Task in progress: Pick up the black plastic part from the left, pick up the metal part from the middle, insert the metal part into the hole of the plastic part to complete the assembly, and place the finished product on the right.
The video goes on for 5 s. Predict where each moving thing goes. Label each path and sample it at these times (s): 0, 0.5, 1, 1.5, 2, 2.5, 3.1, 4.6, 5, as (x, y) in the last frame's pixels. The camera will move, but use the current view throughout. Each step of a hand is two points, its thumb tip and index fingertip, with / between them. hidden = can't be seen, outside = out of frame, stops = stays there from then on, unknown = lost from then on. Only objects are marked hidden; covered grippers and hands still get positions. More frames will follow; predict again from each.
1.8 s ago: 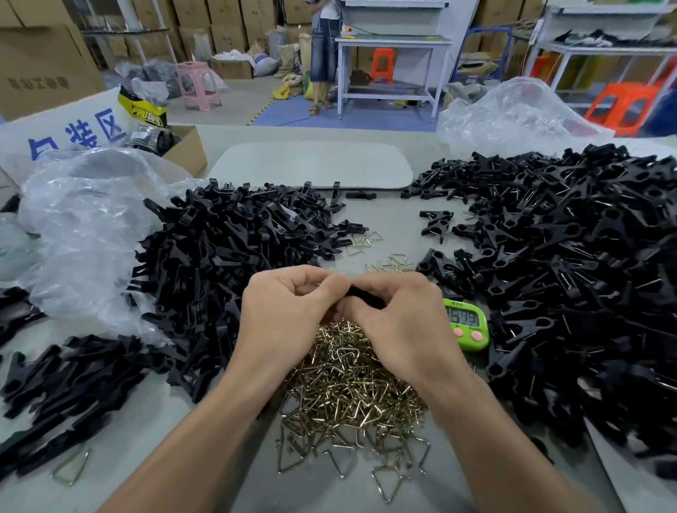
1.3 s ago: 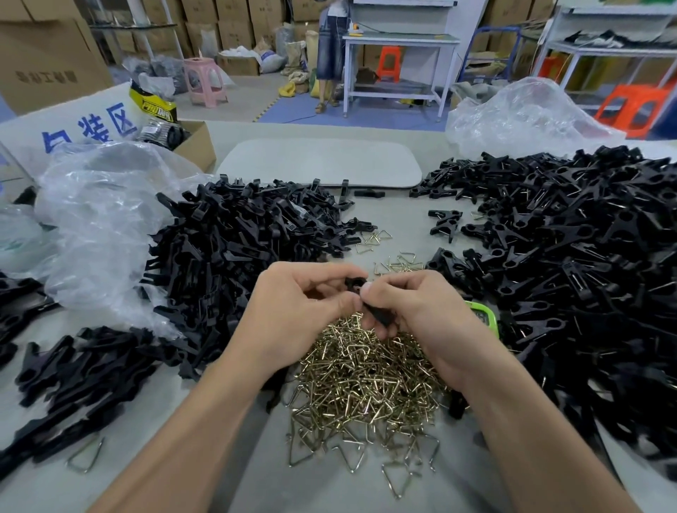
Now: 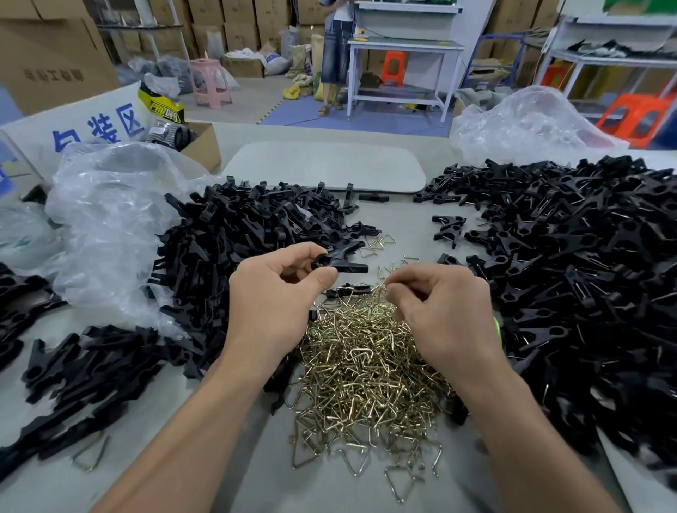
black plastic clamp: (340, 260) (343, 271) (365, 278) (375, 281) (400, 273) hidden hidden hidden hidden
black plastic clamp half: (349, 291) (349, 291) (349, 291) (349, 291) (349, 291) (349, 291) (374, 281) (365, 290) (369, 292)
black plastic clamp half: hidden hidden hidden hidden hidden hidden (306, 299) (351, 296) (356, 295)
left hand: (336, 269)/(329, 253) (341, 278)/(339, 260) (358, 293)/(356, 263) (367, 298)/(365, 264) (309, 261)/(317, 230) (300, 298)/(323, 294) (309, 306)/(324, 263) (358, 296)/(357, 267) (359, 294)/(360, 266)
right hand: (388, 285)/(383, 286) (392, 286)/(384, 292) (382, 269)/(382, 268) (390, 271)/(355, 279) (401, 270)/(370, 278) (386, 272)/(384, 241) (373, 286)/(374, 253) (353, 307)/(347, 298) (355, 301)/(349, 303)

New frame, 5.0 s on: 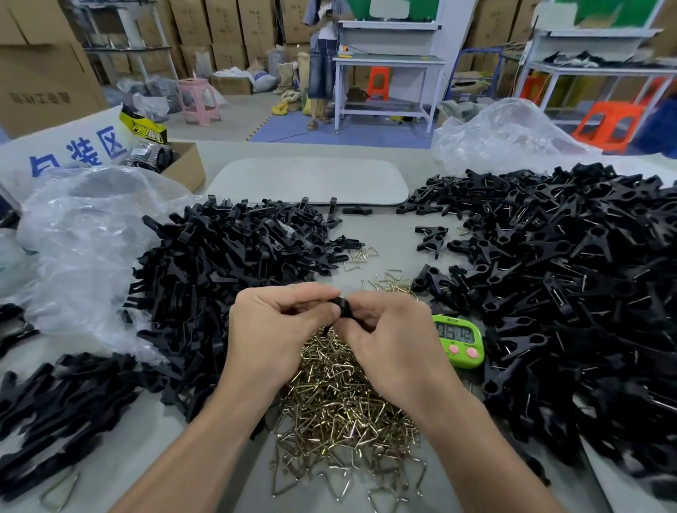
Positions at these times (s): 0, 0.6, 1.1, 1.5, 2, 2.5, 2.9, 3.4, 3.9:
black plastic clamp half: (345, 309) (351, 317) (340, 302) (311, 279) (314, 280) (319, 280) (326, 287) (346, 300) (328, 287)
black plastic clamp half: (334, 311) (349, 307) (340, 293) (309, 271) (313, 269) (318, 271) (325, 278) (346, 289) (326, 278)
left hand: (338, 309)/(337, 282) (342, 322)/(368, 297) (331, 307)/(334, 274) (303, 283)/(300, 256) (308, 284)/(301, 258) (313, 286)/(306, 261) (325, 296)/(319, 266) (342, 314)/(339, 277) (324, 296)/(316, 266)
right hand: (335, 317)/(329, 319) (347, 320)/(349, 336) (359, 278)/(348, 317) (345, 323)/(344, 314) (384, 328)/(345, 316) (378, 304)/(374, 314) (376, 295)/(380, 303) (366, 295)/(370, 302) (367, 297)/(371, 305)

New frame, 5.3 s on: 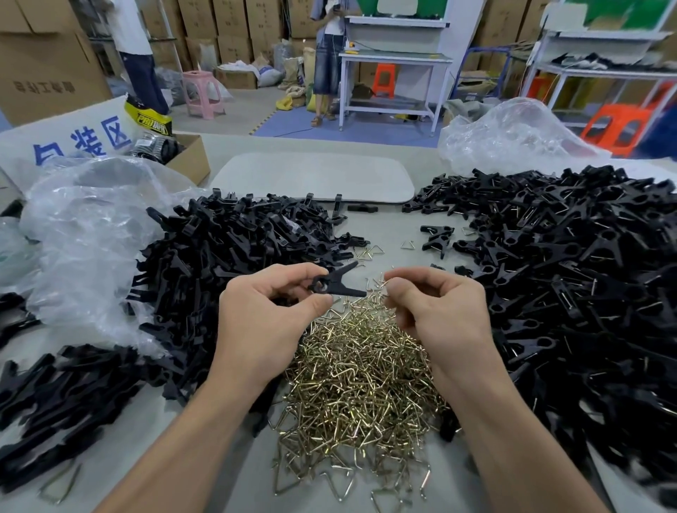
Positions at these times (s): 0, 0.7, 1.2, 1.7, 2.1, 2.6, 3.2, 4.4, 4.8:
black plastic clamp half: (340, 287) (355, 297) (357, 300) (364, 300) (385, 283) (489, 219) hidden hidden hidden
black plastic clamp half: (336, 276) (351, 286) (356, 291) (364, 290) (389, 277) (489, 216) hidden hidden hidden
black plastic clamp half: hidden hidden hidden hidden hidden hidden hidden (236, 261) (295, 278)
black plastic clamp half: hidden hidden hidden hidden hidden hidden hidden (280, 294) (379, 301)
brass wire spring: (381, 285) (373, 291) (369, 296) (375, 298) hidden hidden hidden hidden hidden
left hand: (335, 295)/(328, 266) (347, 306)/(344, 271) (350, 310)/(348, 276) (359, 320)/(357, 276) (320, 294)/(321, 245) (265, 280)/(289, 253) (286, 324)/(305, 310) (252, 255)/(248, 240) (312, 280)/(309, 258)
right hand: (386, 287)/(383, 280) (373, 290)/(382, 265) (368, 294)/(375, 267) (379, 294)/(335, 290) (384, 279)/(362, 287) (498, 217)/(436, 218) (334, 326)/(324, 295) (284, 293)/(285, 284) (386, 302)/(367, 290)

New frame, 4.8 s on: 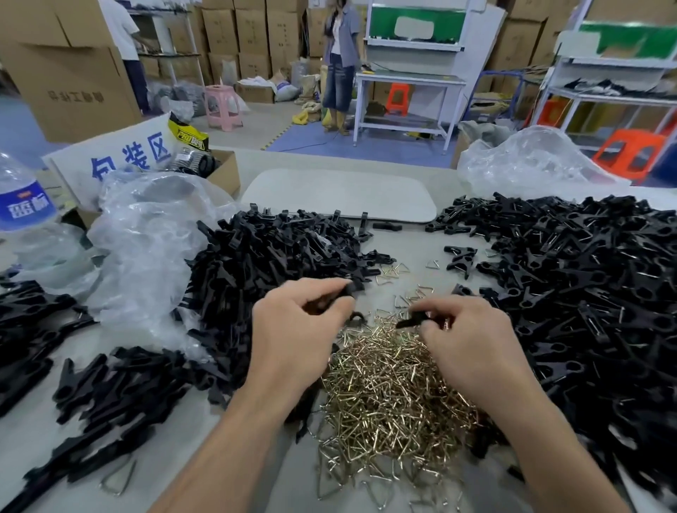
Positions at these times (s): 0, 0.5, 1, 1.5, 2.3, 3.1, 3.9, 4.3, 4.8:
black plastic clamp half: (341, 295) (392, 309) (398, 314) (397, 327) (370, 298) (368, 300) (374, 303) (374, 303) (396, 313)
black plastic clamp half: (415, 319) (417, 322) (416, 315) (401, 336) (375, 301) (374, 303) (379, 310) (378, 309) (398, 321)
brass wire spring: hidden hidden hidden hidden hidden hidden (409, 317) (420, 307) (410, 309)
left hand: (355, 297)/(355, 277) (396, 324)/(402, 300) (406, 329)/(401, 299) (410, 333)/(411, 301) (373, 307)/(368, 283) (373, 307)/(367, 281) (376, 314)/(373, 290) (375, 315)/(371, 290) (392, 333)/(393, 296)
right hand: (422, 320)/(403, 309) (411, 312)/(414, 303) (402, 318)/(402, 307) (401, 326)/(384, 329) (410, 320)/(404, 304) (402, 335)/(396, 339) (414, 317)/(408, 315) (424, 312)/(418, 316) (410, 308)/(409, 312)

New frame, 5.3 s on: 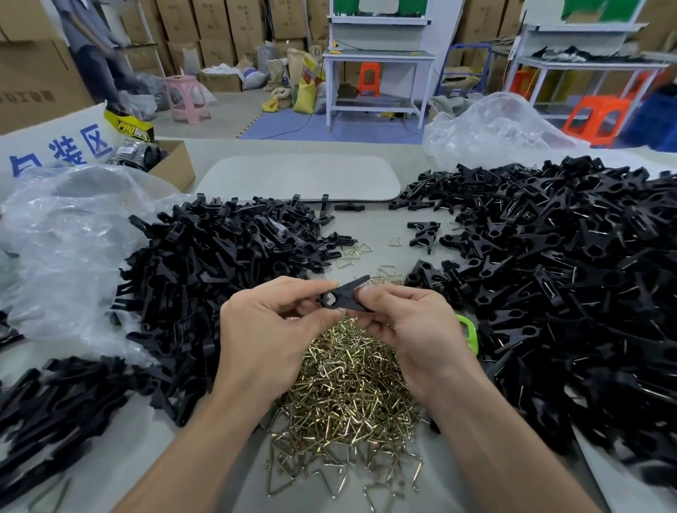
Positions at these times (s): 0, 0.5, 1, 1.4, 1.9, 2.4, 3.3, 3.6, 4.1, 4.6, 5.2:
black plastic clamp half: (345, 294) (352, 298) (369, 288) (376, 280) hidden hidden hidden hidden hidden hidden hidden
black plastic clamp half: (348, 303) (352, 309) (367, 295) (376, 283) hidden hidden hidden hidden hidden hidden hidden
black plastic clamp half: hidden hidden hidden hidden (285, 337) (301, 309) (337, 320) (334, 318) (344, 328) (344, 324) (338, 321)
black plastic clamp half: hidden hidden (306, 302) (306, 302) (298, 299) (370, 283) (346, 295) (347, 293) (347, 302) stops
left hand: (342, 315)/(338, 276) (345, 324)/(341, 282) (292, 307)/(289, 233) (247, 288)/(257, 246) (279, 347)/(293, 330) (292, 282)/(292, 279) (334, 302)/(336, 287) (334, 305)/(338, 283) (341, 304)/(343, 285) (334, 299)/(341, 285) (338, 303)/(338, 282)
right hand: (358, 296)/(351, 300) (361, 308)/(318, 298) (371, 296)/(351, 287) (373, 292)/(363, 270) (311, 301)/(299, 286) (369, 295)/(367, 284) (333, 307)/(336, 296) (338, 303)/(342, 286) (335, 315)/(342, 297) (334, 318)/(341, 308) (332, 317)/(334, 306)

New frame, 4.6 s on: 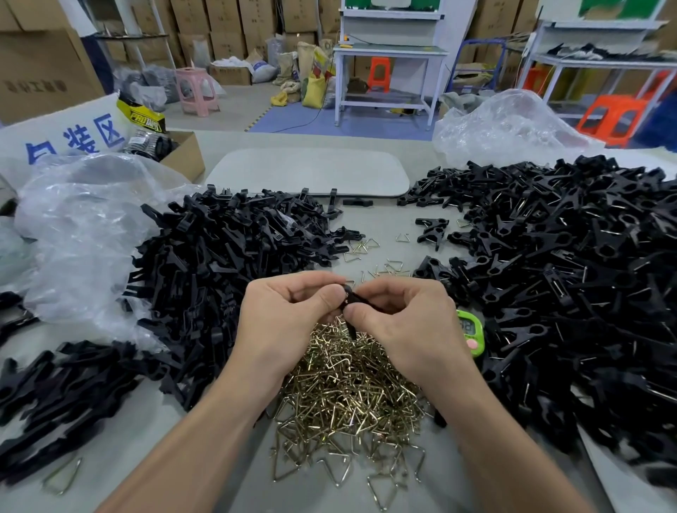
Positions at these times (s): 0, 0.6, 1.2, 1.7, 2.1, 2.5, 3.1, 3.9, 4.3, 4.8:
black plastic clamp half: (350, 317) (345, 314) (355, 311) (340, 282) (324, 273) (324, 274) (330, 277) (311, 270) (301, 262) (309, 263)
black plastic clamp half: (355, 297) (354, 299) (357, 300) (342, 288) (328, 279) (327, 281) (334, 284) (316, 276) (305, 269) (314, 270)
left hand: (342, 292)/(349, 278) (345, 296)/(346, 275) (354, 305)/(362, 269) (328, 294)/(337, 272) (313, 282)/(315, 256) (310, 284)/(316, 261) (316, 289)/(319, 262) (302, 280)/(302, 253) (287, 274)/(290, 250) (300, 278)/(295, 245)
right hand: (340, 310)/(348, 301) (339, 309)/(342, 299) (347, 312)/(356, 324) (370, 279)/(364, 283) (356, 306)/(351, 305) (367, 293)/(365, 293) (383, 298)/(380, 312) (367, 296)/(361, 305) (348, 283)/(345, 278) (364, 276)/(356, 285)

